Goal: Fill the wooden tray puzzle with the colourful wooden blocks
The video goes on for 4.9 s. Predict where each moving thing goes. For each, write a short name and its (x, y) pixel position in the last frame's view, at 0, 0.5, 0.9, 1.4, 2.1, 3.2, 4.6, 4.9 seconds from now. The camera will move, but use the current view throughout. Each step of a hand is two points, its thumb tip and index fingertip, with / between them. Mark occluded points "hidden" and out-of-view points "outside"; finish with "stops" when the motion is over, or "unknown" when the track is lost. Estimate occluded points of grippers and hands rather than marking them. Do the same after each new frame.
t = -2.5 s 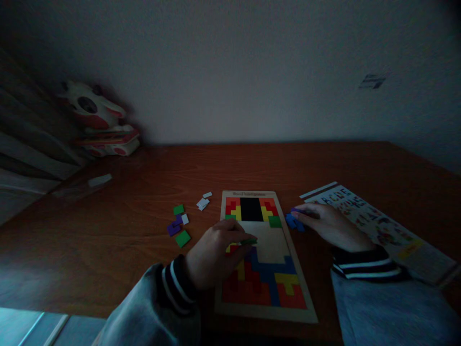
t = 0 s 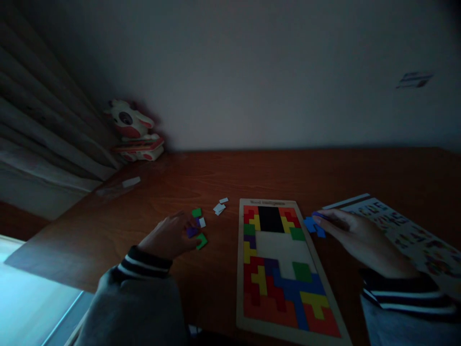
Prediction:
green square block: (201, 241) (205, 244) (212, 249) (256, 244) (288, 267) stops
blue wooden block: (319, 230) (319, 230) (321, 230) (321, 230) (322, 231) (297, 233) (283, 233) (301, 226)
blue wooden block: (309, 224) (309, 224) (310, 224) (310, 223) (312, 225) (289, 225) (267, 241) (265, 239)
purple wooden block: (318, 214) (319, 214) (319, 214) (320, 215) (321, 216) (300, 218) (266, 230) (264, 229)
left hand: (200, 236)/(196, 230) (203, 248)/(195, 240) (210, 252)/(206, 244) (252, 246)/(255, 236) (289, 272)/(295, 267) (265, 235)/(264, 218) (265, 230)/(264, 229) (260, 226)/(259, 226)
right hand: (315, 216)/(313, 217) (315, 216)/(313, 218) (316, 217)/(313, 217) (316, 216)/(313, 217) (317, 217)/(314, 216) (299, 221)/(291, 218) (290, 222)/(287, 229) (304, 212)/(298, 210)

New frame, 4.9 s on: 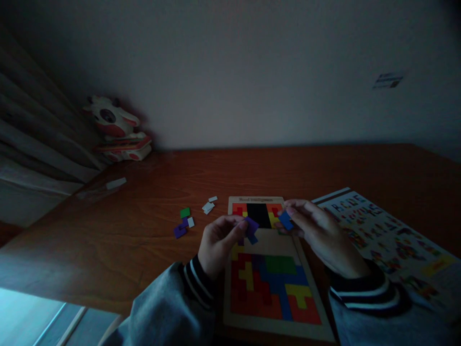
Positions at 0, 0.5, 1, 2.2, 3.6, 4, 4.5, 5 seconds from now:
blue wooden block: (286, 221) (291, 231) (283, 240) (286, 246) (290, 259) hidden hidden hidden
blue wooden block: (251, 236) (250, 239) (251, 238) (260, 242) (261, 243) (262, 245) (262, 246) (259, 238)
purple wooden block: (250, 226) (249, 227) (250, 226) (259, 230) (261, 232) (263, 233) (263, 235) (259, 227)
left hand: (246, 223)/(246, 223) (246, 224)/(245, 224) (246, 223)/(246, 224) (259, 228)/(256, 228) (261, 229)/(258, 230) (262, 231)/(260, 231) (261, 231)/(260, 231) (256, 228)/(259, 227)
right hand: (288, 208)/(284, 206) (294, 232)/(283, 227) (300, 255)/(288, 246) (296, 266)/(289, 251) (295, 268)/(291, 257) (281, 270)/(274, 256) (273, 251)/(271, 246) (260, 232)/(256, 230)

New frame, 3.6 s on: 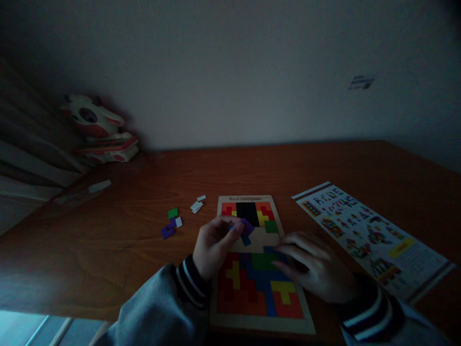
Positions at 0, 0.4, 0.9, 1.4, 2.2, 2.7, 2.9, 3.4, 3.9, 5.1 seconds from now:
green square block: (173, 213) (173, 213) (173, 213) (173, 213) (173, 213) (173, 213) (173, 213) (173, 213) (175, 214) (226, 215)
blue wooden block: (245, 238) (246, 240) (247, 241) (243, 233) (263, 206) (262, 207) (262, 206) (262, 206) (263, 206) (252, 210)
purple wooden block: (246, 228) (247, 229) (247, 230) (244, 223) (272, 203) (271, 203) (271, 203) (271, 203) (271, 203) (261, 205)
purple zigzag block: (169, 229) (169, 229) (169, 229) (169, 229) (169, 229) (171, 228) (172, 226) (174, 224) (168, 215) (218, 210)
left hand: (244, 225)/(243, 226) (245, 226)/(245, 227) (245, 227)/(245, 227) (240, 224)/(243, 223) (167, 241)/(162, 229) (174, 235)/(168, 229) (174, 229)/(168, 225) (177, 230)/(172, 224) (179, 216)/(174, 217) (226, 215)/(225, 208)
right hand: (278, 260)/(275, 250) (265, 263)/(259, 250) (257, 245)/(255, 240) (244, 228)/(242, 226) (265, 208)/(266, 206) (265, 207)/(264, 207) (264, 208)/(263, 207) (264, 207)/(264, 207) (266, 207)/(266, 205) (257, 211)/(253, 209)

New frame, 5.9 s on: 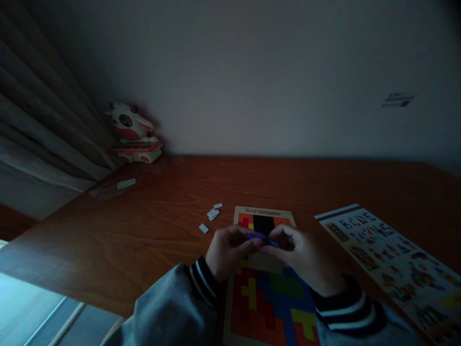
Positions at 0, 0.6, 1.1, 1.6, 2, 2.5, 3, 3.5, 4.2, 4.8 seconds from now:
green square block: hidden hidden (278, 236) (294, 255) (293, 258) (296, 262) stops
blue wooden block: (272, 242) (280, 237) (293, 234) (309, 247) (309, 253) (313, 242) (311, 238) (307, 234) (311, 235) (312, 234)
purple wooden block: (257, 236) (251, 231) (237, 218) (229, 212) (231, 213) (230, 213) (231, 212) (233, 215) stops
purple zigzag block: (251, 237) (255, 239) (242, 224) (234, 220) (235, 221) (235, 221) (235, 220) (237, 223) stops
left hand: (262, 243)/(259, 239) (258, 236)/(251, 233) (243, 222)/(239, 218) (234, 215)/(231, 209) (236, 217)/(233, 210) (236, 217)/(232, 210) (236, 217)/(232, 212) (240, 220)/(237, 214) stops
right hand: (260, 245)/(268, 244) (266, 238)/(269, 238) (278, 233)/(276, 230) (293, 247)/(289, 248) (293, 256)/(290, 251) (298, 235)/(290, 235) (293, 247)/(294, 228) (290, 243)/(293, 225) (291, 241)/(296, 225) (291, 243)/(297, 225)

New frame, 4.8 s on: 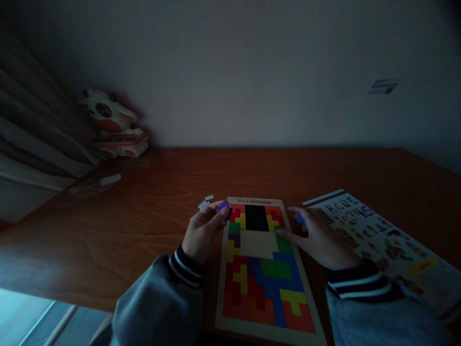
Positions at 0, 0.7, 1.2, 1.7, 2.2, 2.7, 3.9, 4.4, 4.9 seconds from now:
blue wooden block: (300, 220) (290, 218) (276, 220) (276, 223) (272, 239) (274, 243) hidden (275, 245) (275, 245)
purple wooden block: (223, 207) (223, 207) (224, 207) (224, 207) (224, 207) (224, 208) (242, 220) (253, 223) (272, 214)
purple zigzag block: (228, 214) (228, 215) (229, 214) (228, 215) (229, 215) (229, 215) (245, 228) stops
left hand: (228, 209)/(226, 205) (230, 210)/(227, 206) (231, 211)/(227, 206) (230, 211)/(227, 206) (231, 211)/(227, 206) (231, 211)/(228, 207) (245, 224)/(244, 218) (247, 228)/(247, 222) (246, 225)/(246, 221)
right hand: (280, 229)/(286, 212) (288, 220)/(278, 214) (275, 223)/(271, 217) (273, 221)/(271, 215) (268, 232)/(263, 231) (272, 231)/(270, 216) (253, 233)/(250, 226) (259, 224)/(258, 226) (275, 217)/(269, 210)

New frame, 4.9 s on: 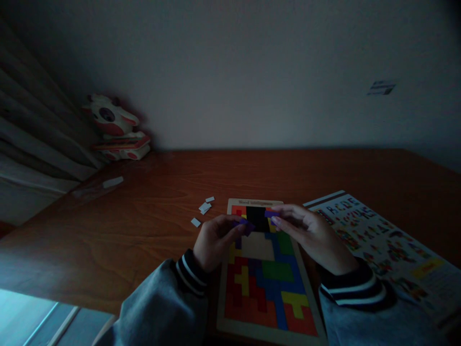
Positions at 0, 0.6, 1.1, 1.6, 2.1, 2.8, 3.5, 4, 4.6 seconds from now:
purple wooden block: (272, 215) (276, 215) (270, 224) (263, 238) (260, 240) (266, 237) (270, 222) (254, 234) (262, 243)
purple zigzag block: (246, 227) (238, 225) (240, 230) (242, 237) (242, 235) (248, 232) (245, 229) (246, 234) (251, 248)
left hand: (246, 227)/(246, 223) (238, 227)/(239, 220) (244, 233)/(249, 230) (247, 239)/(253, 237) (245, 238)/(251, 234) (251, 236)/(253, 229) (250, 234)/(246, 220) (256, 240)/(258, 236) (252, 241)/(254, 241)
right hand: (275, 219)/(269, 211) (277, 219)/(278, 213) (270, 225)/(267, 222) (269, 247)/(260, 246) (263, 247)/(256, 239) (262, 244)/(258, 232) (274, 224)/(267, 216) (262, 234)/(258, 231) (266, 248)/(263, 248)

